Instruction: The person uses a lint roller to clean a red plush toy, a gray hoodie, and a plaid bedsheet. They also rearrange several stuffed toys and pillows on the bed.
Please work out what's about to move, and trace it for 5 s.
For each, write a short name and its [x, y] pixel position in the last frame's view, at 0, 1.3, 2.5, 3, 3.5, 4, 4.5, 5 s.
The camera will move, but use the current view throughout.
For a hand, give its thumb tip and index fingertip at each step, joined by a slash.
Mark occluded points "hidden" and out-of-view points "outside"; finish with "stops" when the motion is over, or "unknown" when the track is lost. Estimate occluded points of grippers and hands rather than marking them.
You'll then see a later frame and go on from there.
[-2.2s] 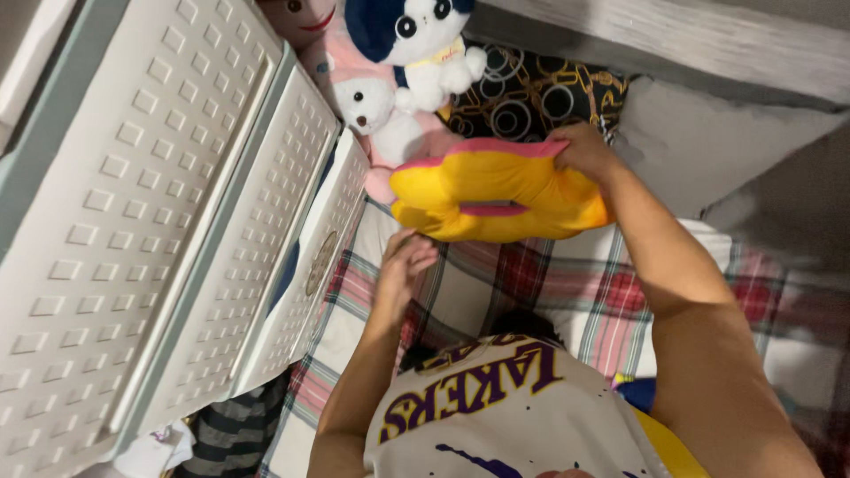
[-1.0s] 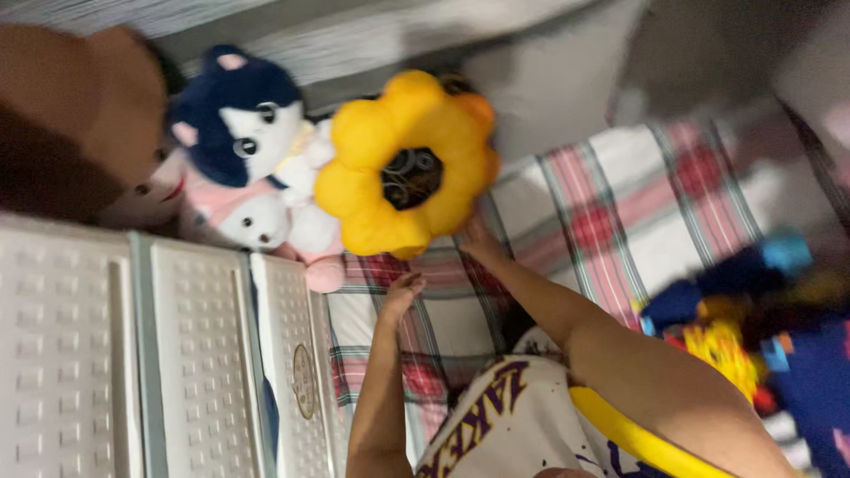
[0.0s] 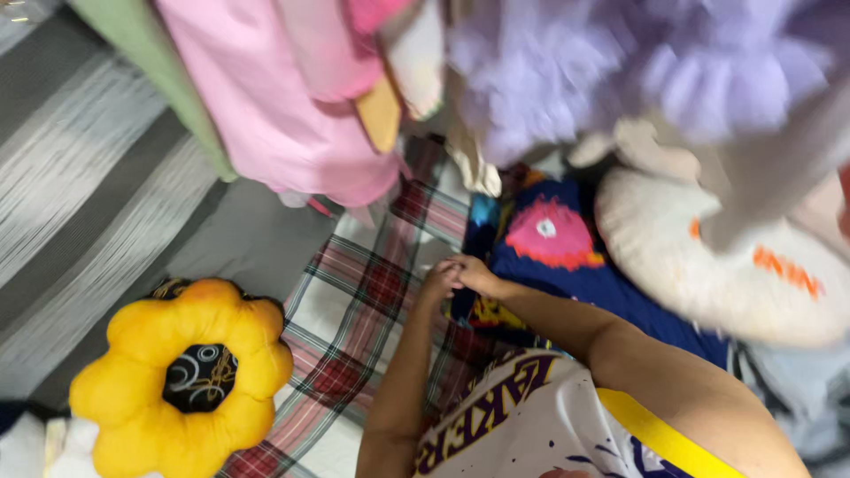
round white Dunkin pillow: [724, 259] [724, 260] [339, 374] [268, 355] [289, 328] stops
long pink bunny plush: [651, 149] [651, 149] [651, 149] [651, 149] [651, 149] [651, 149] outside [427, 363]
left hand: [456, 265]/[457, 263] [611, 207]/[610, 205] [290, 432]/[273, 416] [290, 364]/[243, 371] [349, 300]/[328, 294] [666, 155]/[663, 139] [691, 123]/[675, 119] [460, 296]/[427, 278]
right hand: [446, 274]/[436, 261] [747, 214]/[800, 166] [390, 329]/[385, 310] [304, 373]/[305, 330] [359, 316]/[350, 286] [739, 132]/[784, 91] [757, 118]/[782, 87] [481, 327]/[482, 278]

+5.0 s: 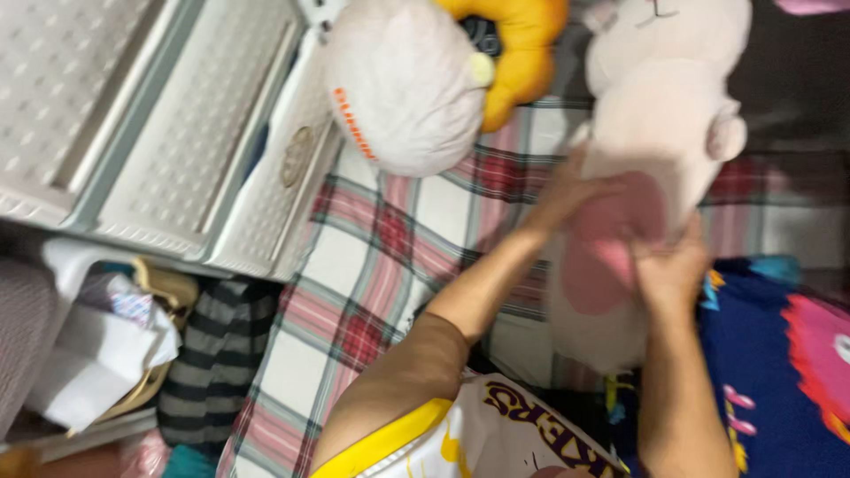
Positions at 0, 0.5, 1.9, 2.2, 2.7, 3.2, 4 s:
long pink bunny plush: [635, 186] [337, 229] [342, 160] stops
navy pillow with white cat and pink monster: [790, 365] [790, 365] [790, 365] outside [836, 454] [811, 344] [827, 42]
left hand: [615, 193]/[603, 149] [303, 244]/[282, 210] [723, 212]/[721, 198] outside [794, 325]/[791, 315] [593, 233]/[606, 208] [696, 75]/[682, 64]
right hand: [614, 232]/[669, 199] [335, 285]/[349, 249] [711, 297]/[737, 284] outside outside outside [835, 149]/outside

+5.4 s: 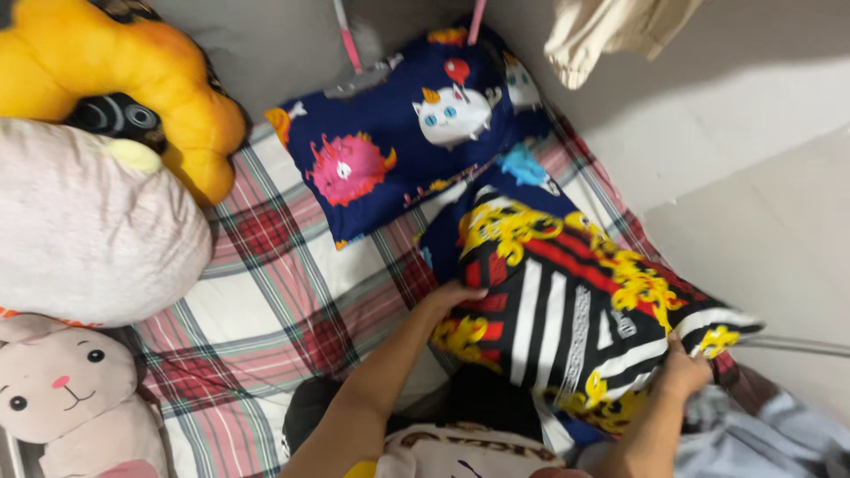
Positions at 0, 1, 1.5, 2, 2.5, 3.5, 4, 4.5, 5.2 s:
black, red and gold patterned pillow: [578, 319] [431, 110] [432, 97] [421, 203] stops
navy pillow with yellow monsters: [498, 199] [498, 199] [498, 199] [592, 322] [585, 435] [269, 443] [218, 411] [237, 404] [207, 373]
left hand: [483, 290]/[487, 277] [405, 178]/[378, 135] [402, 173]/[379, 133] [521, 249]/[488, 216] [523, 380]/[511, 342] [195, 422]/[161, 425] [112, 422]/[95, 437] [116, 391]/[109, 406] [179, 282]/[145, 260]
right hand: [669, 318]/[683, 324] [419, 163]/[429, 119] [436, 181]/[443, 143] [643, 362]/[696, 391] [635, 362]/[643, 358] [388, 377]/[395, 369] [345, 327]/[353, 321] [338, 330]/[351, 320] [222, 378]/[230, 329]

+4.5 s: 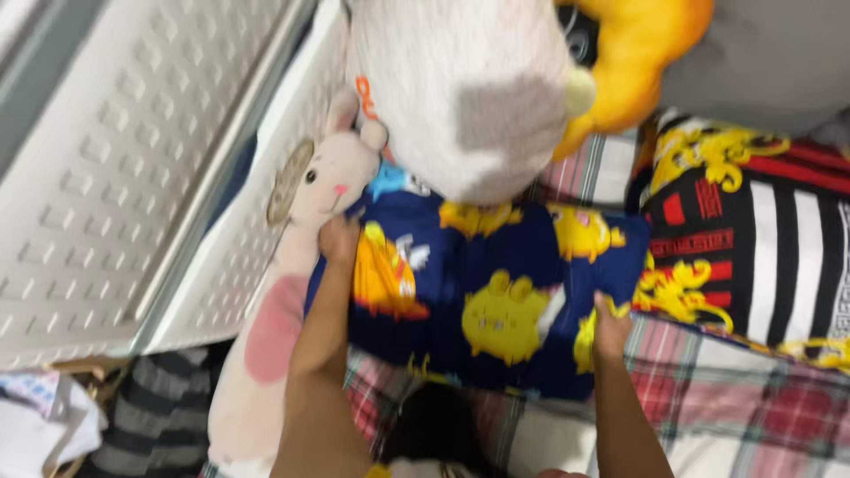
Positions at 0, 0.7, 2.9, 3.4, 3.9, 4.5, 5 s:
navy pillow with yellow monsters: [478, 292] [472, 250] [518, 194] stops
folded gray-blue hoodie: hidden hidden outside outside outside outside [450, 308]
left hand: [365, 204]/[349, 212] [477, 140]/[471, 100] [634, 279]/[632, 253] outside outside outside/[693, 454] [478, 299]/[494, 297]
right hand: [596, 287]/[605, 284] [465, 256]/[498, 216] [643, 381]/[681, 355] outside outside outside [526, 249]/[504, 212]

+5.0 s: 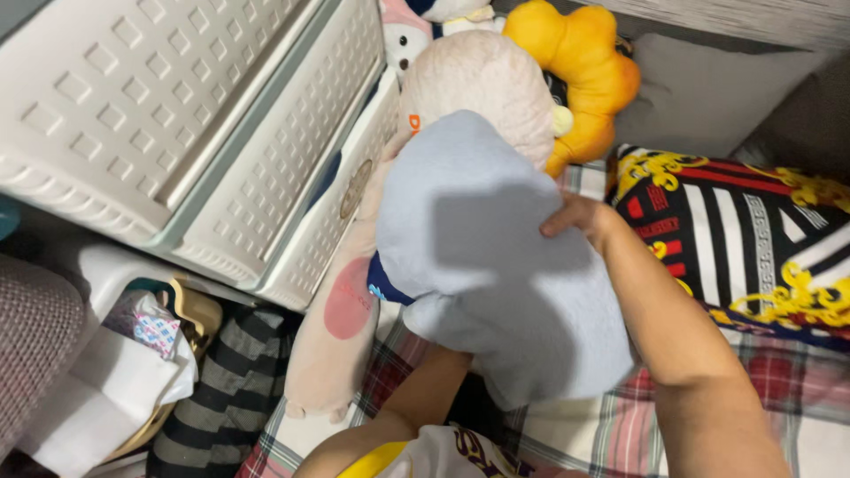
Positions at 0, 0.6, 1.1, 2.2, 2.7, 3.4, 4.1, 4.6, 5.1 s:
folded gray-blue hoodie: [498, 259] [508, 193] [509, 232] [475, 187] stops
red and brown coffee plush: hidden hidden hidden outside [740, 414] [674, 2] [630, 52] stops
left hand: [506, 286]/[517, 291] [481, 240]/[476, 220] [495, 235]/[476, 202] outside [676, 412]/[678, 374] [611, 60]/[600, 22] [663, 202]/[660, 170] outside outside
right hand: [549, 233]/[531, 212] [512, 262]/[548, 229] [510, 285]/[526, 248] outside outside/[786, 473] [681, 96]/[706, 65] [657, 255]/[675, 231] outside outside

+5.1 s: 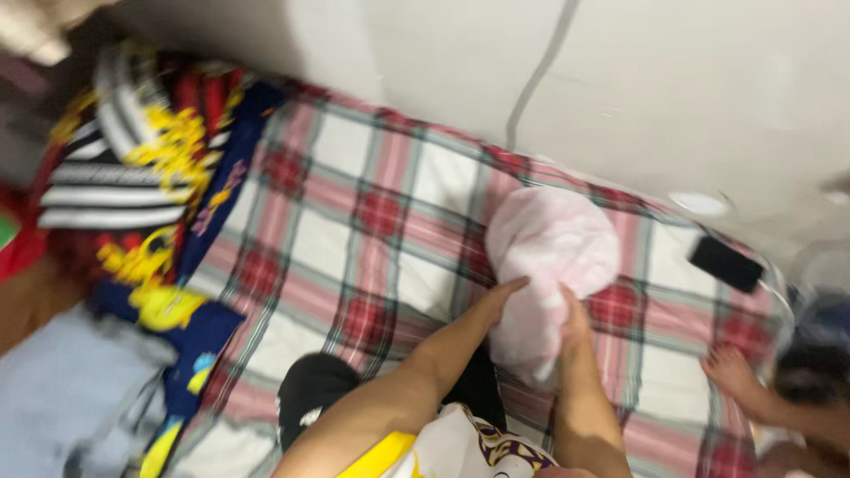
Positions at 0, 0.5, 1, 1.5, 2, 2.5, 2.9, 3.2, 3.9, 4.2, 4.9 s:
folded pink patterned blanket: [547, 272] [392, 337] outside outside outside outside outside outside hidden hidden hidden
left hand: [538, 297]/[519, 276] [392, 359]/[393, 327] [50, 453]/[49, 427] [37, 428]/[50, 431] [102, 441]/[110, 444] outside outside outside outside outside outside
right hand: [542, 288]/[540, 286] [398, 324]/[388, 320] [95, 357]/[100, 356] [106, 373]/[112, 339] [137, 400]/[135, 386] outside outside outside outside outside outside

